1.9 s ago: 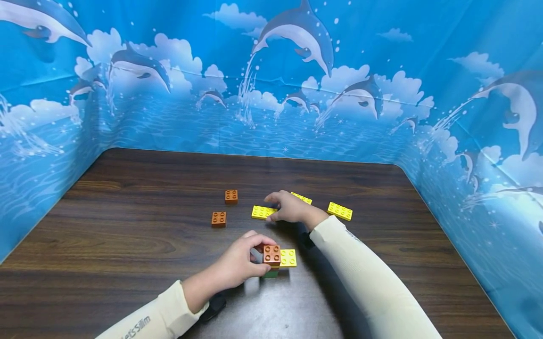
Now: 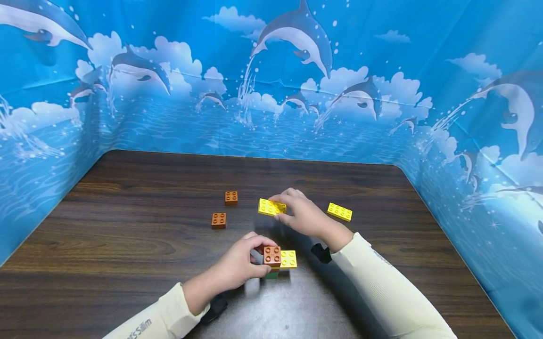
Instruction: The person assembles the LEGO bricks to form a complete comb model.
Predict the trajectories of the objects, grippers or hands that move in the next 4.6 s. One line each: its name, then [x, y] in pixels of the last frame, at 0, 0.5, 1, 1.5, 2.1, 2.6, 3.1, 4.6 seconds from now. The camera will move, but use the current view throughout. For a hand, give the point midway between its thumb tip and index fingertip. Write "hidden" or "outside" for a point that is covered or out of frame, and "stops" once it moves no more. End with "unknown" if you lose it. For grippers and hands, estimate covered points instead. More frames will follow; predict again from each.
yellow 2x4 LEGO plate: [272, 208] [276, 219] [282, 230] [286, 241] [284, 251] stops
right hand: [266, 210] [270, 223] [275, 234] [279, 244] [278, 253] stops

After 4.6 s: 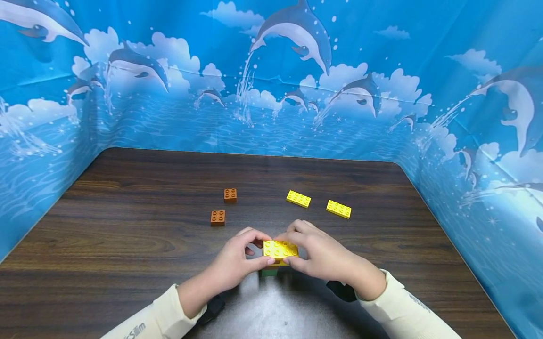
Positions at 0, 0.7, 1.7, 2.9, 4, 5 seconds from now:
left hand: [268, 251] [267, 251] [250, 231] [209, 208] [213, 216] [213, 219]

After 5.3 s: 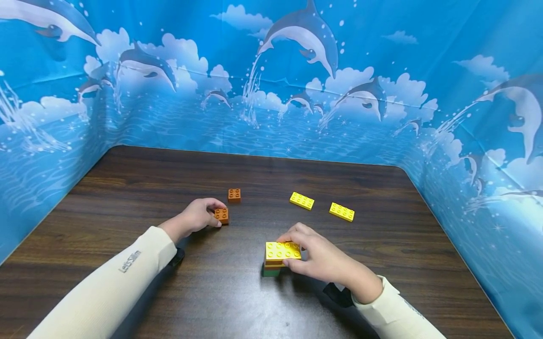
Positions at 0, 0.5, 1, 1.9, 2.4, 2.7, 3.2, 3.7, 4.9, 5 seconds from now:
orange-brown 2x2 LEGO brick: [221, 216] [223, 210] [234, 209] [254, 221] [264, 230] [268, 236] [272, 245] stops
left hand: [217, 216] [219, 211] [229, 211] [250, 222] [260, 232] [264, 239] [269, 247] stops

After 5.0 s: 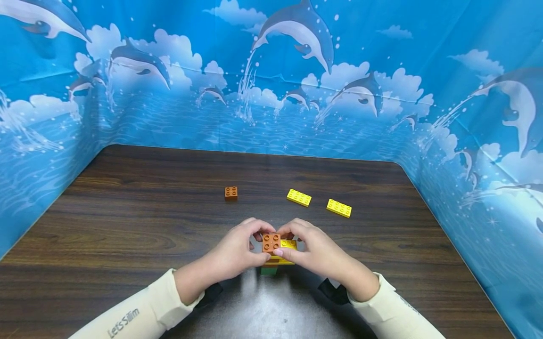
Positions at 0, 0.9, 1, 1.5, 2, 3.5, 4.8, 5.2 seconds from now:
right hand: [269, 245] [269, 247] [270, 247] [270, 247] [272, 237] [320, 200] [332, 208] [328, 202]

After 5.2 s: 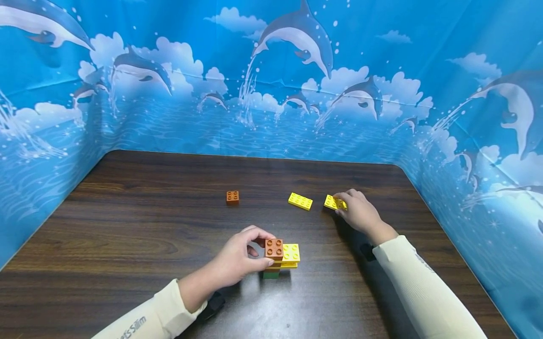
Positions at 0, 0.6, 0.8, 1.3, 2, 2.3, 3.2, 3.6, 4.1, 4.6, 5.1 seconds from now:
yellow 2x4 LEGO plate: [336, 203] [316, 207] [311, 210] [299, 224] [289, 238] [287, 242] stops
right hand: [329, 205] [308, 209] [303, 215] [291, 228] [281, 242] [278, 245] stops

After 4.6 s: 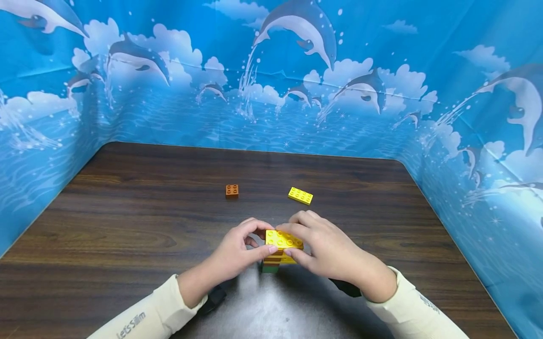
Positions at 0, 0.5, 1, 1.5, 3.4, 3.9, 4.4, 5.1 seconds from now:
left hand: [271, 240] [270, 241] [271, 241] [270, 242] [226, 183] [224, 185] [225, 187] [225, 190]

